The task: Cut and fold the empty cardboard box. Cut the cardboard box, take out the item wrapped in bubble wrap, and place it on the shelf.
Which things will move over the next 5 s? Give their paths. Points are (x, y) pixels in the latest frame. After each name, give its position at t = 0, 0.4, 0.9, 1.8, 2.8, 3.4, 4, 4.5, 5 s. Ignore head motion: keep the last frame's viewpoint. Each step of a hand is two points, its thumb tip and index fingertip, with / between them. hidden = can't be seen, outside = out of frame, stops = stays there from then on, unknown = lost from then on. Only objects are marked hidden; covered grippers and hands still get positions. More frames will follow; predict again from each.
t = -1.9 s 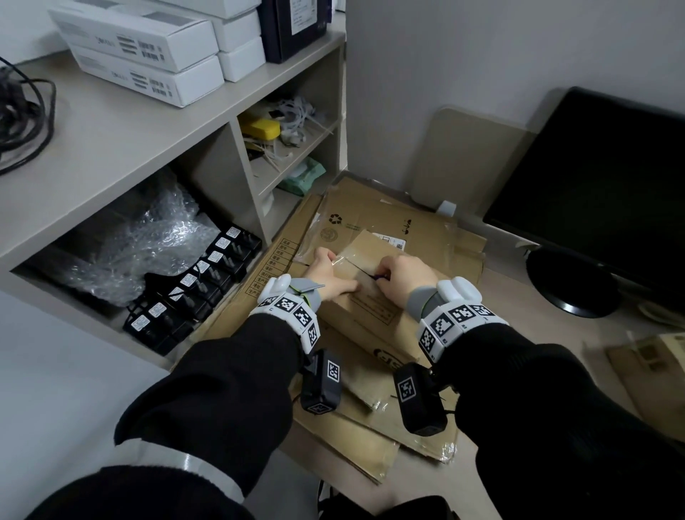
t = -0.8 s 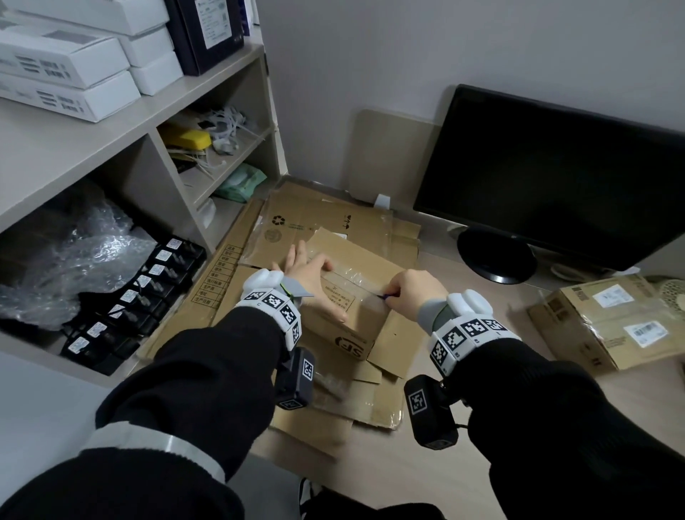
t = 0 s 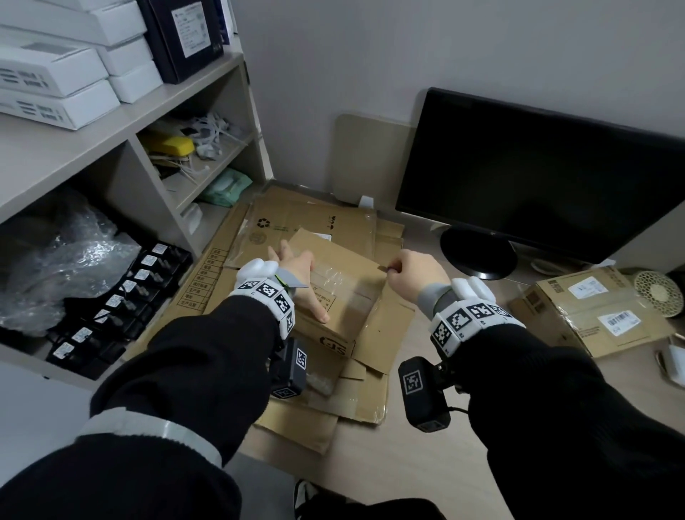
brown SF cardboard box: (332, 287) (328, 289) (313, 248) (312, 170) (316, 291) (285, 283) (284, 277) (285, 269) (271, 268)
blue-handled cutter: (390, 268) (380, 265) hidden hidden (363, 266) (362, 270) (359, 279) (376, 278) (541, 287)
left hand: (329, 324)/(308, 277) (330, 315)/(315, 271) (243, 268)/(257, 258) (247, 145)/(254, 123) (310, 329)/(315, 287) (308, 301)/(277, 266) (291, 305)/(299, 274) (317, 305)/(320, 264) (460, 306)/(470, 285)
right hand: (392, 272)/(392, 277) (362, 275)/(380, 266) (359, 197)/(375, 211) (372, 140)/(393, 149) (358, 279)/(363, 282) (356, 284)/(370, 274) (358, 297)/(359, 301) (367, 289)/(366, 292) (529, 297)/(537, 300)

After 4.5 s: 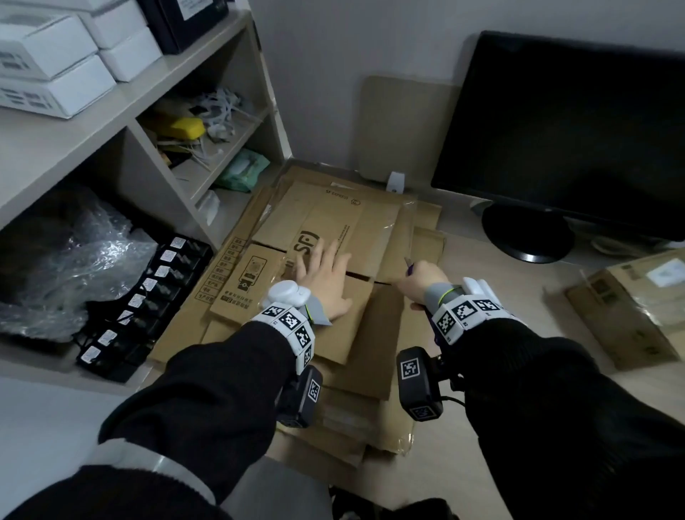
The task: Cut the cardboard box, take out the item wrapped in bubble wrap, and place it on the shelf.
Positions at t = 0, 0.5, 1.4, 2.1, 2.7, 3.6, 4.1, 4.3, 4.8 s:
cardboard box with white labels: (637, 306) (637, 306) (613, 304) (480, 333) (500, 334) (500, 335) (497, 332) (500, 332) (503, 330)
blue-handled cutter: (411, 269) (618, 278) outside (616, 329) (642, 346) (645, 341) (594, 314) (591, 310) (589, 320)
left hand: (346, 301)/(347, 255) (511, 300)/(523, 275) (616, 287)/(574, 271) (469, 294)/(440, 278) (572, 292)/(544, 273) (558, 281)/(534, 292) (553, 282)/(522, 283) (553, 284)/(524, 285) (558, 283)/(528, 282)
right hand: (401, 282)/(401, 285) (601, 290)/(613, 294) outside (584, 317)/(592, 320) (598, 294)/(604, 307) (587, 301)/(596, 309) (588, 302)/(590, 309) (591, 303)/(586, 313) (591, 313)/(583, 325)

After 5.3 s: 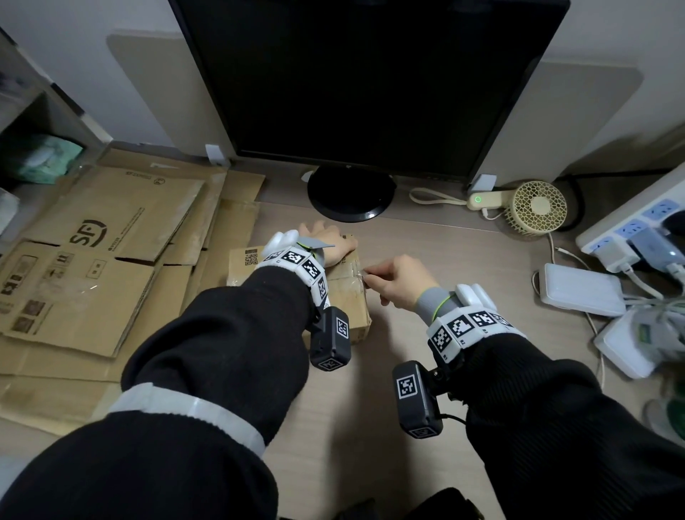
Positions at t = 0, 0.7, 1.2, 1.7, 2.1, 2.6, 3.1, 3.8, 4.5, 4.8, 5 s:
cardboard box with white labels: (336, 293) (336, 296) (336, 296) (334, 297) (333, 304) (299, 321) (311, 325) (320, 291) (329, 290) stops
blue-handled cutter: (368, 280) (366, 277) (370, 278) (369, 295) (381, 302) (397, 311) (388, 289) (376, 261) (371, 258) (369, 259) (378, 261)
left hand: (350, 240)/(332, 240) (353, 244)/(335, 240) (353, 243)/(333, 237) (353, 241)/(332, 235) (366, 260)/(341, 244) (291, 294)/(244, 242) (307, 304)/(261, 248) (310, 275)/(328, 216) (340, 240)/(348, 236) stops
right hand: (368, 274)/(359, 279) (367, 278)/(362, 278) (367, 281)/(368, 280) (368, 298)/(367, 298) (387, 276)/(391, 279) (356, 262)/(356, 274) (364, 261)/(361, 267) (361, 236)/(358, 243) (362, 243)/(354, 241) stops

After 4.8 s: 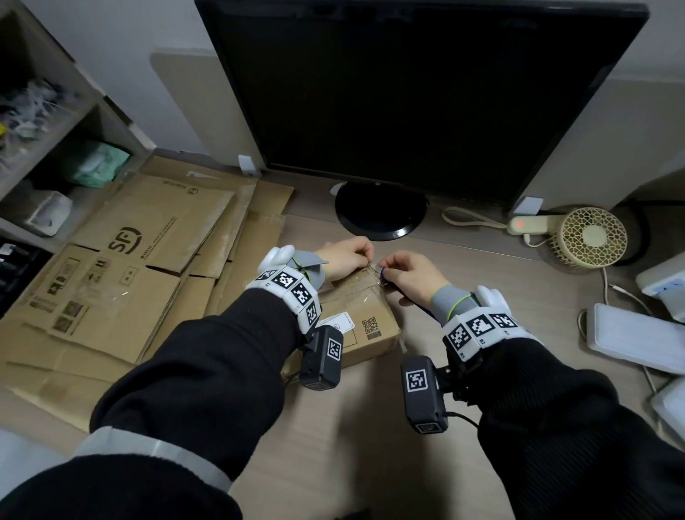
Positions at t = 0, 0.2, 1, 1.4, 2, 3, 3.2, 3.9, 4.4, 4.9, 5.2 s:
cardboard box with white labels: (348, 315) (347, 314) (350, 317) (352, 318) (367, 321) (336, 326) (342, 299) (331, 300) (331, 298) (339, 297) (347, 297)
blue-handled cutter: (392, 286) (401, 290) (390, 292) (393, 298) (424, 268) (383, 299) (374, 295) (331, 236) (329, 244) (345, 280) (354, 296)
left hand: (364, 260)/(369, 263) (364, 258)/(369, 263) (363, 258)/(369, 264) (363, 260)/(369, 265) (352, 243)/(357, 244) (340, 277)/(326, 258) (327, 249)/(311, 238) (318, 233)/(320, 241) (315, 234)/(314, 241) (315, 233)/(313, 241) (316, 237)/(309, 231)
right hand: (385, 270)/(376, 269) (385, 272)/(378, 270) (393, 287)/(382, 288) (397, 296)/(386, 296) (428, 270)/(421, 268) (358, 254)/(363, 255) (344, 244)/(346, 250) (324, 236)/(329, 236) (325, 243)/(329, 249) (343, 282)/(341, 280) (354, 296)/(349, 291)

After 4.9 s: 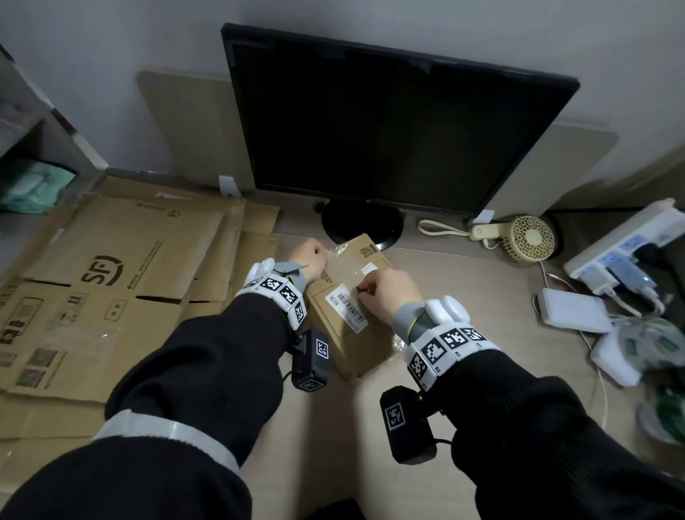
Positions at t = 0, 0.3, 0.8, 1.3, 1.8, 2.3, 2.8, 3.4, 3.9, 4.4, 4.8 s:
cardboard box with white labels: (351, 306) (363, 312) (376, 319) (395, 323) (386, 365) (317, 368) (354, 350) (365, 306) (379, 303) (388, 318) (349, 320)
blue-handled cutter: (362, 288) (373, 302) (389, 328) hidden hidden hidden hidden hidden hidden hidden hidden
left hand: (322, 248)/(321, 255) (325, 251)/(313, 247) (363, 292)/(326, 248) (368, 289)/(332, 246) (309, 284)/(289, 244) (235, 333)/(189, 300) (302, 321)/(313, 310) (333, 345)/(329, 297) (343, 353)/(324, 292) (329, 300)/(292, 244) (270, 321)/(241, 285)
right hand: (362, 290)/(356, 289) (375, 301)/(366, 298) (393, 330)/(391, 333) (422, 348)/(417, 346) (380, 352)/(397, 355) (338, 338)/(360, 314) (392, 292)/(396, 278) (399, 271)/(423, 261) (398, 307)/(419, 243) (426, 297)/(434, 258) (388, 298)/(389, 274)

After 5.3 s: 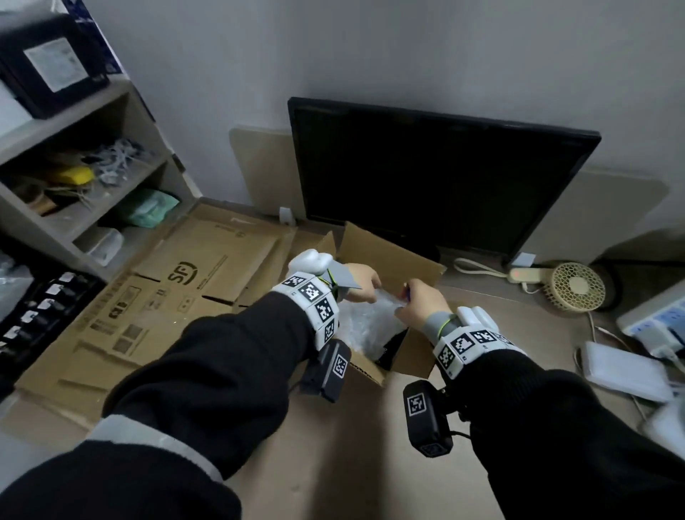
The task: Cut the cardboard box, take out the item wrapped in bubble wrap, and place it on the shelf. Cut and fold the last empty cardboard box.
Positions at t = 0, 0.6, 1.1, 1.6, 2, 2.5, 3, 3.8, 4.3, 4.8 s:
cardboard box with white labels: (377, 313) (374, 307) (362, 314) (363, 322) (349, 351) (349, 351) (349, 351) hidden hidden hidden
blue-handled cutter: (407, 292) (422, 308) (421, 308) (415, 304) (414, 302) (274, 289) outside outside outside outside
bubble-wrapped calculator: (370, 324) (379, 314) (370, 317) (367, 321) (348, 267) (140, 295) outside outside outside outside
left hand: (372, 296)/(374, 287) (369, 338)/(357, 279) (369, 341)/(352, 307) (354, 339)/(352, 320) (337, 270)/(330, 243) (171, 269)/(150, 256) outside outside outside outside
right hand: (401, 308)/(402, 298) (415, 323)/(416, 316) (408, 325)/(416, 313) (405, 314)/(411, 308) (390, 271)/(410, 264) (243, 266)/(274, 247) outside outside outside outside

